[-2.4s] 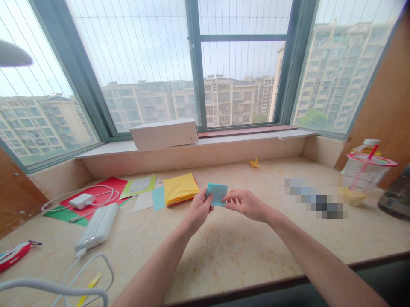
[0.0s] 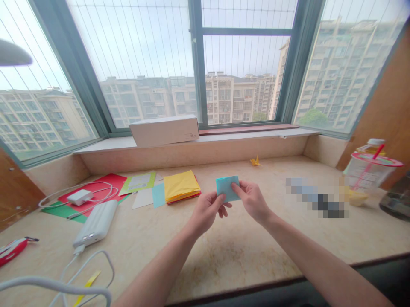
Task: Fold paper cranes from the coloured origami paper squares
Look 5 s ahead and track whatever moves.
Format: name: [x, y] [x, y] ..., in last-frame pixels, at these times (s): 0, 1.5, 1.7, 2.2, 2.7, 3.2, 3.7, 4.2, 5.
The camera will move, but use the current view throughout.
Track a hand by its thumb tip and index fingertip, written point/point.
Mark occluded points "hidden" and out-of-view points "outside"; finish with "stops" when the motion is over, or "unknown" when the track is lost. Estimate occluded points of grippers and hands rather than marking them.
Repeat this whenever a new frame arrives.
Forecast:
light blue folded origami paper: [227, 188] [222, 196] [222, 197] [224, 200] [223, 189] [226, 192] [227, 191] [230, 195] [220, 199]
left hand: [228, 195]/[229, 204] [218, 191]/[220, 196] [218, 191]/[220, 199] [218, 189]/[219, 198] [216, 189]/[215, 193] [222, 194]/[225, 204] [224, 194]/[227, 204] [231, 201]/[232, 210] [228, 196]/[229, 202]
right hand: [231, 184]/[226, 188] [224, 201]/[221, 196] [226, 201]/[220, 197] [232, 201]/[220, 202] [227, 192]/[228, 190] [231, 189]/[232, 174] [227, 192]/[229, 175] [231, 185]/[231, 194] [229, 194]/[223, 192]

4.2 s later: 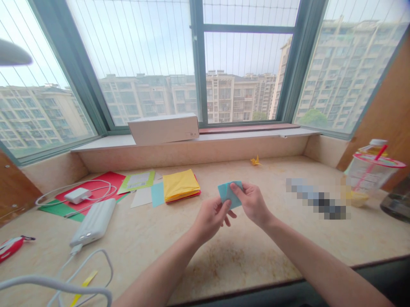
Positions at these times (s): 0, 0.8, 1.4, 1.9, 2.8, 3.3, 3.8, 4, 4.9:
light blue folded origami paper: [230, 194] [220, 199] [227, 202] [227, 202] [218, 188] [219, 187] [225, 193] [224, 199] [220, 195]
left hand: [231, 201]/[232, 210] [228, 196]/[229, 202] [221, 191]/[224, 201] [224, 196]/[224, 201] [217, 189]/[216, 196] [216, 189]/[214, 199] [224, 195]/[221, 205] [223, 195]/[223, 206] [219, 191]/[218, 193]
right hand: [231, 185]/[231, 194] [229, 194]/[224, 192] [235, 195]/[226, 195] [229, 190]/[225, 186] [225, 192]/[224, 204] [225, 193]/[223, 198] [225, 193]/[224, 201] [223, 197]/[221, 203] [222, 193]/[222, 200]

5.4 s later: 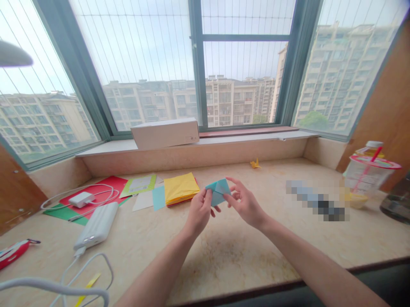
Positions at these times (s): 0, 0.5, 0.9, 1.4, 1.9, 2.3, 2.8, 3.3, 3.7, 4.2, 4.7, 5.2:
light blue folded origami paper: [218, 192] [222, 192] [215, 193] [216, 193] [218, 191] [220, 196] [220, 202] [224, 205] [223, 201] [225, 203] stops
left hand: [214, 190]/[218, 195] [221, 196]/[222, 192] [209, 192]/[202, 187] [217, 193]/[213, 192] [221, 195]/[217, 185] [222, 197]/[219, 187] [219, 196]/[219, 198] [225, 199]/[223, 213] [222, 198]/[223, 209] [212, 188]/[216, 192] [216, 189]/[222, 198] [216, 192]/[220, 198]
right hand: [225, 196]/[226, 179] [233, 189]/[228, 185] [224, 207]/[218, 194] [221, 205]/[221, 207] [223, 199]/[224, 204] [226, 194]/[226, 200] [227, 194]/[227, 183] [226, 196]/[225, 191] [224, 200]/[222, 191] [225, 204]/[219, 194] [228, 201]/[221, 193] [228, 196]/[223, 188]

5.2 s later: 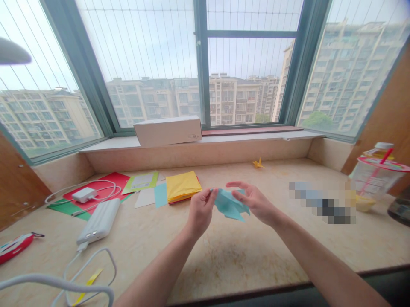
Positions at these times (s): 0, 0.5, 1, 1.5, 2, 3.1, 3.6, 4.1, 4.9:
light blue folded origami paper: [231, 204] [232, 204] [229, 194] [244, 192] [228, 208] [225, 199] [225, 191] [226, 200] [230, 198]
left hand: [219, 191]/[222, 197] [226, 198]/[226, 200] [221, 190]/[223, 197] [236, 207]/[238, 212] [231, 203]/[228, 210] [217, 189]/[222, 196] [217, 187]/[217, 190] [226, 194]/[227, 202] [230, 197]/[232, 199]
right hand: [231, 196]/[226, 187] [231, 197]/[230, 182] [237, 187]/[236, 181] [249, 174]/[251, 168] [234, 187]/[231, 183] [228, 203]/[221, 196] [235, 190]/[236, 187] [236, 191]/[237, 189] [241, 181]/[235, 183]

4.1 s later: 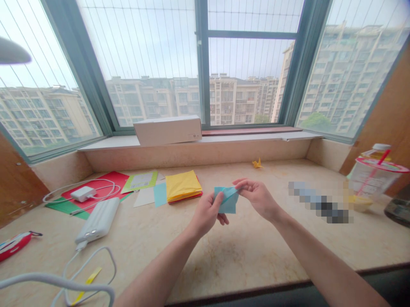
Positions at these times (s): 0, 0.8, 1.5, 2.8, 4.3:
light blue folded origami paper: [226, 200] [230, 198] [229, 201] [229, 206] [231, 210]
left hand: [226, 193]/[227, 202] [230, 196]/[232, 198] [228, 199]/[230, 198] [228, 196]/[229, 203] [235, 211]/[235, 208]
right hand: [236, 190]/[237, 188] [241, 181]/[235, 183] [235, 189]/[230, 189] stops

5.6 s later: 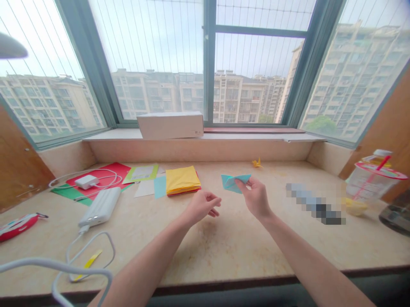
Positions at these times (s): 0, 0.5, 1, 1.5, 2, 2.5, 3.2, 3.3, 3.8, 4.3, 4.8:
light blue folded origami paper: [234, 182] [215, 190] [215, 189] [218, 190] [228, 178] [208, 179] [218, 185] [220, 183] [226, 181] [227, 180] [230, 178]
left hand: [224, 195]/[222, 202] [215, 185]/[216, 183] [219, 189]/[217, 182] [220, 190]/[220, 180] [213, 181]/[213, 184] [211, 182]/[213, 182] [221, 190]/[221, 186] [221, 191]/[222, 184] [224, 191]/[230, 181] [227, 193]/[230, 183] [227, 192]/[230, 199]
right hand: [236, 181]/[234, 181] [223, 204]/[214, 194] [229, 197]/[217, 193] [227, 200]/[224, 184] [236, 180]/[234, 176] [221, 200]/[212, 190] [231, 194]/[221, 191] [231, 194]/[222, 191] [231, 186]/[232, 186] [232, 182]/[238, 169] [234, 181]/[242, 166]

